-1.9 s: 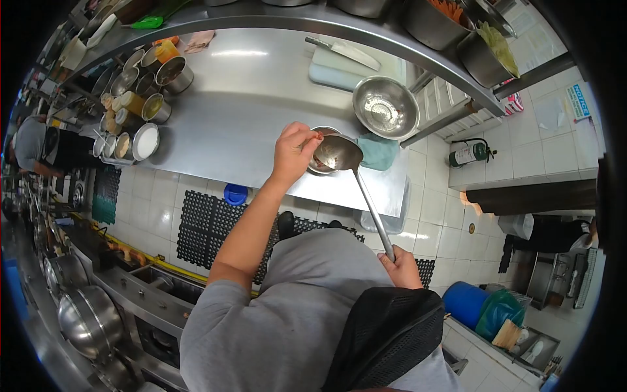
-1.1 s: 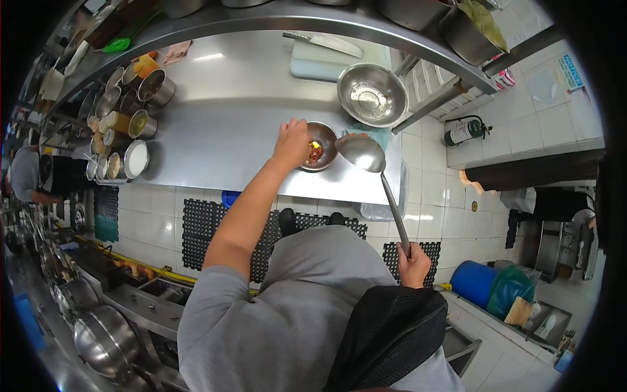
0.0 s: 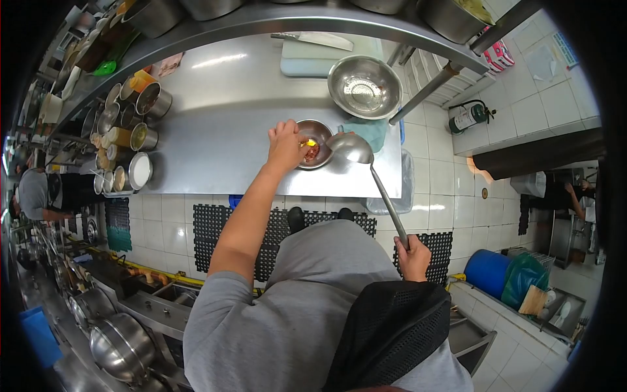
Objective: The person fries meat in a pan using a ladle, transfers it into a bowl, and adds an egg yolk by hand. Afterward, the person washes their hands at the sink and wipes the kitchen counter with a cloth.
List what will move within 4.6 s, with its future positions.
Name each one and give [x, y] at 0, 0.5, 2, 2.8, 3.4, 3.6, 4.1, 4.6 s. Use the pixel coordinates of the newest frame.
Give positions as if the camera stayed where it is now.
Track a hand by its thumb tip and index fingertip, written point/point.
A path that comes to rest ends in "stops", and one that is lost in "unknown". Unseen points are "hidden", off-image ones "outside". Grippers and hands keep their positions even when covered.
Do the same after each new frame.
long-handled steel ladle: [380, 186] [366, 183] [361, 189] [365, 186] [352, 190] [352, 190] [361, 188] [355, 183]
left hand: [306, 149]/[306, 141] [306, 145]/[304, 140] [314, 142]/[307, 136] [309, 137]/[299, 126] [322, 136]/[311, 115] [318, 134]/[307, 113] [311, 137]/[299, 137] [308, 131]/[300, 131]
right hand: [397, 238]/[406, 245] [394, 235]/[404, 237] [392, 229]/[403, 233] [392, 228]/[401, 233] [390, 226]/[400, 227] [391, 227]/[400, 228] [397, 229]/[406, 231] [386, 223]/[395, 228]

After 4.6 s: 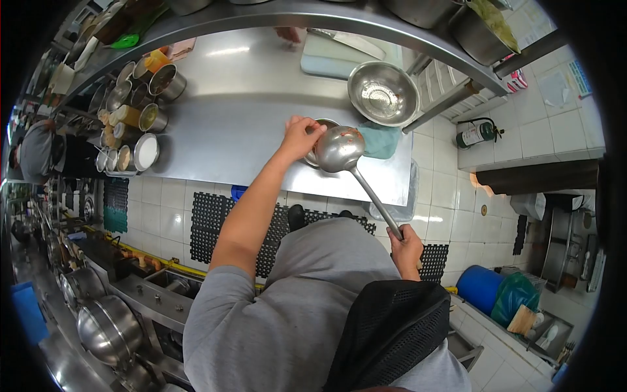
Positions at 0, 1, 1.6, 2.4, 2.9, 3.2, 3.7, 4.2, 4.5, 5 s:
left hand: [325, 130]/[316, 129] [343, 137]/[335, 114] [345, 143]/[337, 117] [324, 136]/[313, 124] [323, 125]/[321, 127] [318, 129]/[322, 131] [339, 129]/[328, 115] [328, 131]/[315, 112] [323, 127]/[312, 112] [348, 133]/[339, 110]

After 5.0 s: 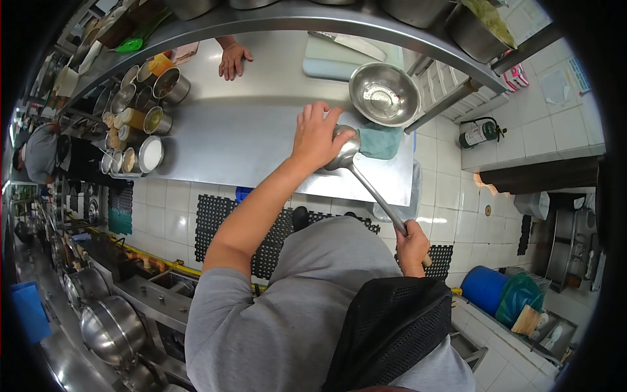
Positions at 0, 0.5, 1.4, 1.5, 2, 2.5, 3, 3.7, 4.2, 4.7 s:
long-handled steel ladle: [365, 182] [365, 189] [363, 186] [364, 186] [370, 189] [383, 174] [375, 175] [380, 174] [385, 173] [393, 180]
left hand: [349, 133]/[340, 111] [333, 128]/[327, 107] [353, 137]/[347, 112] [351, 137]/[347, 111] [322, 135]/[317, 117] [319, 118]/[312, 111] [338, 128]/[339, 120] [322, 136]/[320, 135] [314, 126]/[321, 131] [324, 127]/[323, 135]
right hand: [397, 227]/[406, 230] [399, 231]/[408, 235] [402, 230]/[410, 231] [402, 231]/[410, 231] [401, 233]/[410, 237] [387, 235]/[391, 243] [384, 234]/[388, 242] [385, 235]/[388, 242] [387, 236]/[392, 245] [391, 241]/[394, 250]

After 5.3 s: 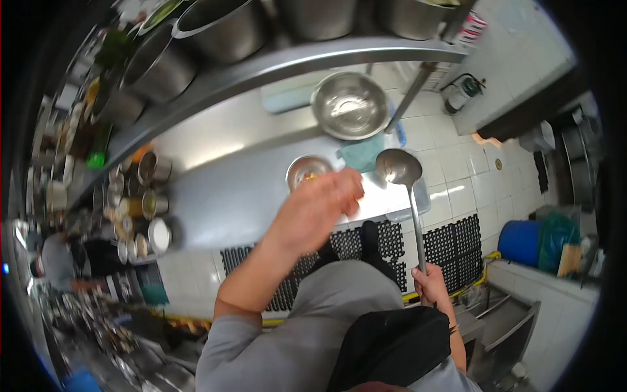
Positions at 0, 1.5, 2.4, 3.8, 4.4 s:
long-handled steel ladle: [413, 206] [514, 335] [491, 350] [489, 342] [489, 342]
right hand: [413, 269]/[416, 278] [522, 332]/[517, 330] [502, 346]/[500, 344] [507, 322]/[499, 327] [515, 364]/[512, 365]

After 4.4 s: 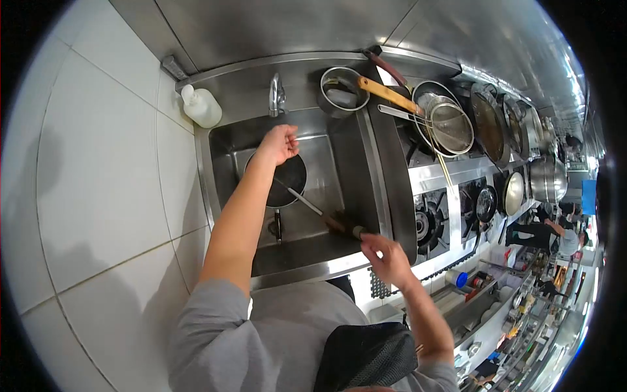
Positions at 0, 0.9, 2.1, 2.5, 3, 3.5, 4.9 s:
left hand: [292, 125]/[297, 126] [313, 143]/[314, 144] [265, 140]/[269, 136] [277, 136]/[281, 134] [264, 112]/[266, 108] [297, 178]/[295, 172] [467, 311]/[471, 303]
right hand: [366, 249]/[364, 238] [334, 101]/[337, 101] [262, 142]/[259, 147] [291, 145]/[292, 151] [398, 276]/[396, 270] [346, 363]/[345, 364] [351, 373]/[345, 371]

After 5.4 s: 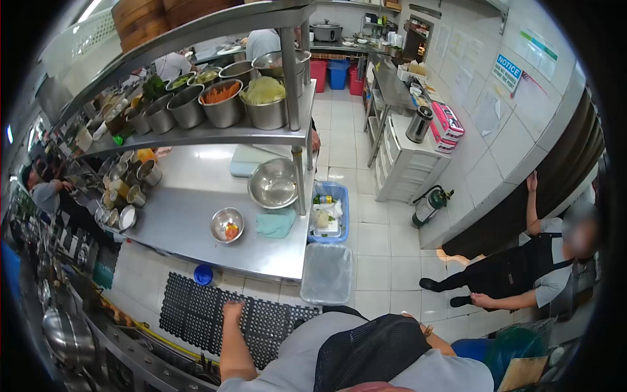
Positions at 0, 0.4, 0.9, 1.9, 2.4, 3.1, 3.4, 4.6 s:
teal cloth: [275, 223] [275, 223] [275, 223] [291, 233] [321, 243] [285, 227] [278, 225] [254, 214]
left hand: [243, 301]/[236, 300] [223, 320]/[215, 316] [260, 266]/[252, 256] [289, 248]/[284, 242] [310, 255]/[309, 244] [247, 341]/[240, 337] [192, 336]/[191, 338] [108, 121]/[108, 123]
right hand: [389, 323]/[392, 319] [389, 298]/[393, 297] [380, 293]/[385, 295] [389, 302]/[390, 302] [349, 255]/[344, 251] [293, 234]/[299, 217] [266, 242]/[271, 228] [251, 268]/[260, 266]

